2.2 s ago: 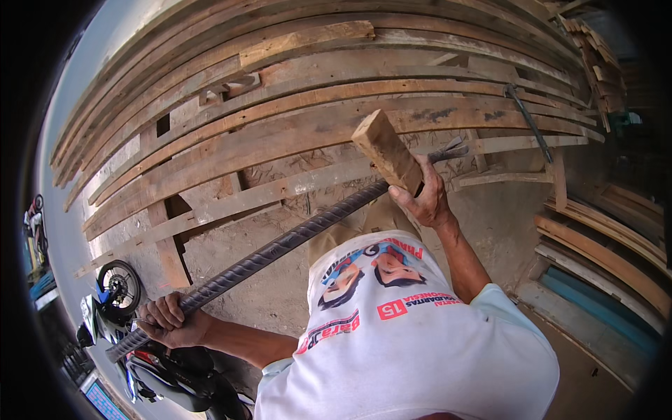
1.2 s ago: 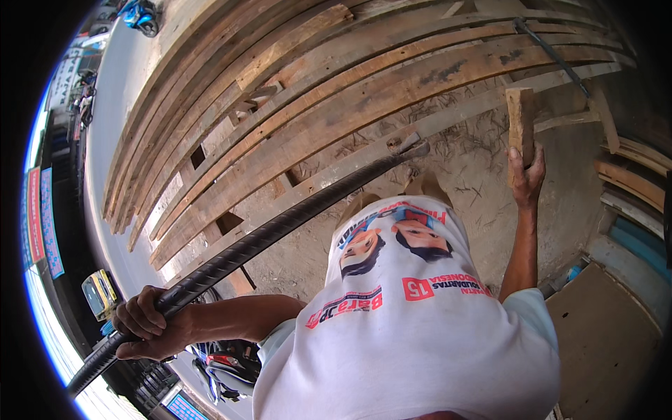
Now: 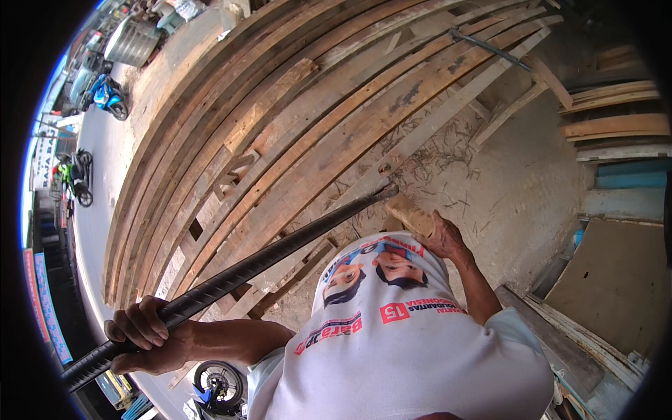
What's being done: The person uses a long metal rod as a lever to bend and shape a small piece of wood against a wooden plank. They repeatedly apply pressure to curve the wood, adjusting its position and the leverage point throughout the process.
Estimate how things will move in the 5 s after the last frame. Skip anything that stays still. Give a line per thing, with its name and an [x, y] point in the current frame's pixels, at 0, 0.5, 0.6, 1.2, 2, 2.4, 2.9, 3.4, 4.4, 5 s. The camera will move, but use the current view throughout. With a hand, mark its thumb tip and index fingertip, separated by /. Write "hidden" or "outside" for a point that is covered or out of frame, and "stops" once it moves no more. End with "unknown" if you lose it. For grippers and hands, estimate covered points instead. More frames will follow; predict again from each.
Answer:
long ribbed steel crowbar: [257, 262] [262, 270] [259, 272] [255, 240] [263, 253] [203, 293] [197, 359] [198, 302] [305, 284] [251, 327]
short wooden block: [411, 215] [456, 193] [453, 198] [411, 215] [382, 191] [378, 190] [401, 185] [395, 180] [384, 175] [382, 115]
left hand: [118, 373]/[121, 339] [112, 343]/[130, 316] [109, 348]/[124, 317] [105, 356]/[113, 315] [132, 380]/[137, 338] [110, 368]/[113, 346] [156, 413]/[154, 406] [137, 339]/[142, 334] [219, 355]/[230, 356] [207, 368]/[215, 366]
right hand: [415, 237]/[432, 220] [455, 207]/[459, 213] [449, 212]/[456, 217] [418, 241]/[432, 218] [382, 216]/[400, 195] [378, 214]/[395, 194] [399, 207]/[413, 187] [395, 202]/[412, 181] [384, 201]/[406, 173] [402, 143]/[410, 110]

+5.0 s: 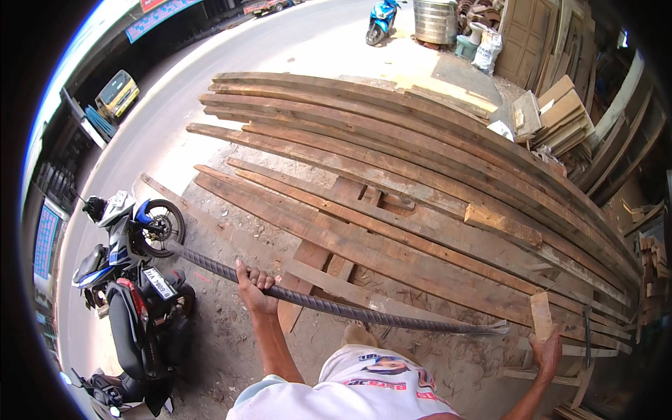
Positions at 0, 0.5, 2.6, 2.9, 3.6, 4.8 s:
long ribbed steel crowbar: [331, 307] [406, 349] [464, 333] [450, 335] [396, 297] [381, 294]
short wooden block: [542, 317] [451, 319] [524, 300] [527, 298] [494, 301] [527, 325]
left hand: [235, 262]/[246, 274] [172, 341]/[193, 340] unknown
right hand: [533, 340]/[551, 330] [449, 347]/[467, 324] [519, 331]/[516, 313] [523, 330]/[519, 314] [488, 324]/[499, 308] [516, 338]/[522, 330]

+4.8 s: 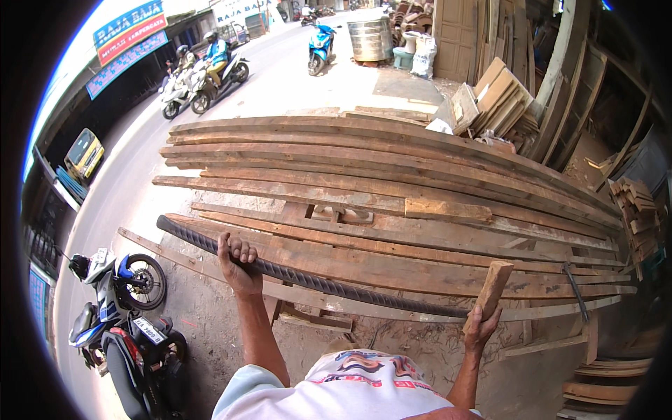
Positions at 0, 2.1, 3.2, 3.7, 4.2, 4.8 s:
long ribbed steel crowbar: [320, 285] [458, 278] hidden [363, 327] [329, 349] [263, 356]
short wooden block: [489, 294] [465, 323] [477, 320] [482, 323] [507, 296] [463, 316]
left hand: [216, 238]/[224, 240] [486, 158]/[442, 171] unknown
right hand: [479, 308]/[487, 301] [456, 334]/[468, 338] [464, 333]/[476, 338] [469, 335]/[486, 336] [503, 314]/[519, 301] [460, 333]/[464, 322]

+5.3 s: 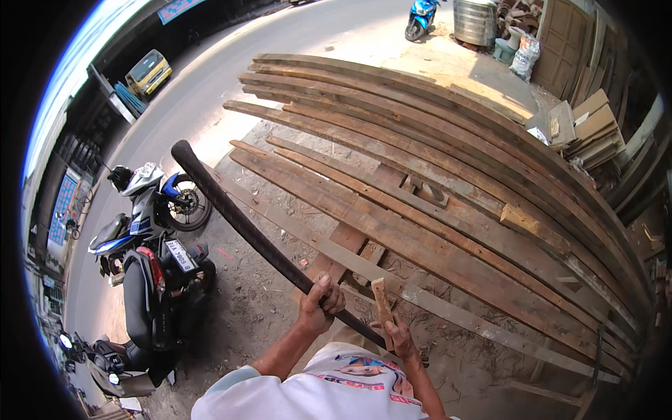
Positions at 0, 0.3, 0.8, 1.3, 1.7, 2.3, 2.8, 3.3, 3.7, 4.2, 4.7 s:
long ribbed steel crowbar: [289, 270] [281, 269] [345, 317] [291, 257] [282, 227] [291, 213] [286, 212] [248, 189] [249, 199] [296, 222] [284, 234]
short wooden block: [383, 310] [371, 303] [414, 299] [487, 366] [467, 347] [468, 360] [421, 323] [400, 298] [401, 291] [461, 283] [451, 294]
left hand: [324, 276]/[325, 294] [296, 260]/[303, 279] [305, 274]/[314, 294] [224, 191]/[231, 209] [205, 163]/[215, 182] [206, 136]/[218, 159] [238, 162]/[240, 177] [197, 141]/[202, 152] [204, 156]/[208, 165] [209, 145]/[207, 160] [207, 164]/[207, 174]
right hand: [390, 328]/[384, 319] [379, 322]/[379, 310] [415, 325]/[419, 310] [459, 390]/[485, 356] [446, 365]/[466, 344] [446, 372]/[459, 362] [399, 334]/[415, 331] [381, 308]/[399, 311] [382, 301]/[401, 300] [443, 289]/[467, 305] [436, 297]/[455, 306]

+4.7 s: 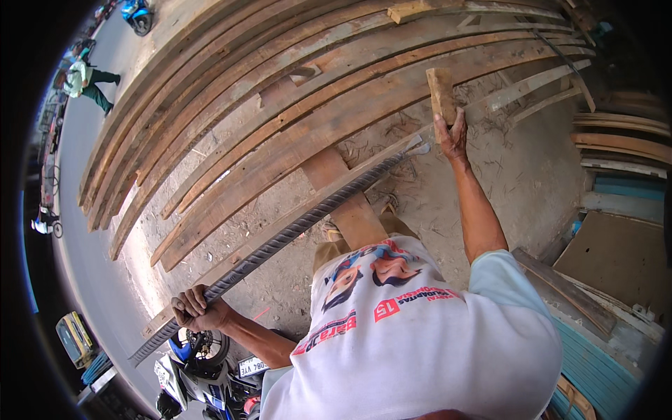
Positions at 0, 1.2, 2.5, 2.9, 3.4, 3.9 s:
long ribbed steel crowbar: [289, 233] [277, 214] [307, 174] [282, 192] [310, 236] [288, 254]
short wooden block: [442, 102] [421, 197] [396, 151] [403, 149] [411, 147] [438, 135]
left hand: [172, 303]/[184, 308] [115, 310]/[135, 297] unknown
right hand: [440, 114]/[452, 107] [424, 223]/[441, 195] [393, 175]/[412, 159] [401, 175]/[419, 161] [414, 172]/[435, 136] [440, 147]/[453, 131]

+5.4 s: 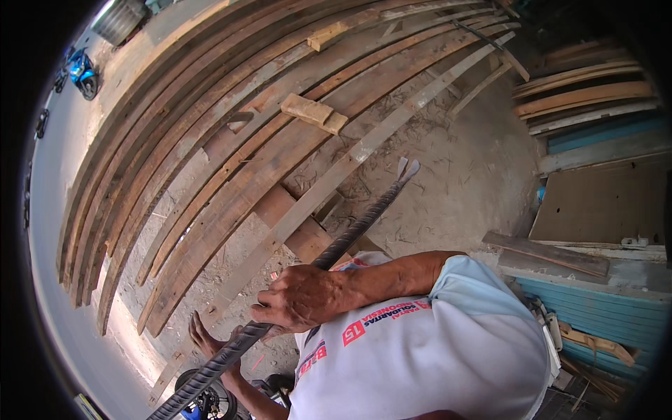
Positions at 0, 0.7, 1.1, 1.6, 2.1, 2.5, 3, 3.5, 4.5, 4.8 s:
long ribbed steel crowbar: [328, 258] [334, 263] [282, 224] [283, 242] [245, 280] [251, 263] [252, 266] [221, 300] [228, 303] [247, 273]
long narrow grey plank: [341, 169] [352, 166] [336, 187] [340, 180] stops
left hand: [230, 329]/[192, 318] [238, 316]/[224, 298] [287, 258]/[274, 241] [219, 258]/[237, 199] [146, 393]/[167, 362] outside/[180, 362] [122, 397]/[134, 398] [140, 389]/[140, 380] [163, 369]/[167, 363] [159, 361]/[164, 355]
right hand: [275, 336]/[267, 307] [356, 280]/[368, 260] [353, 263]/[361, 246] [330, 257]/[339, 240] [271, 278]/[273, 246] [278, 251]/[280, 222] [276, 257]/[278, 230] [263, 279]/[243, 256] [261, 278]/[243, 263] [287, 124]/[291, 97]

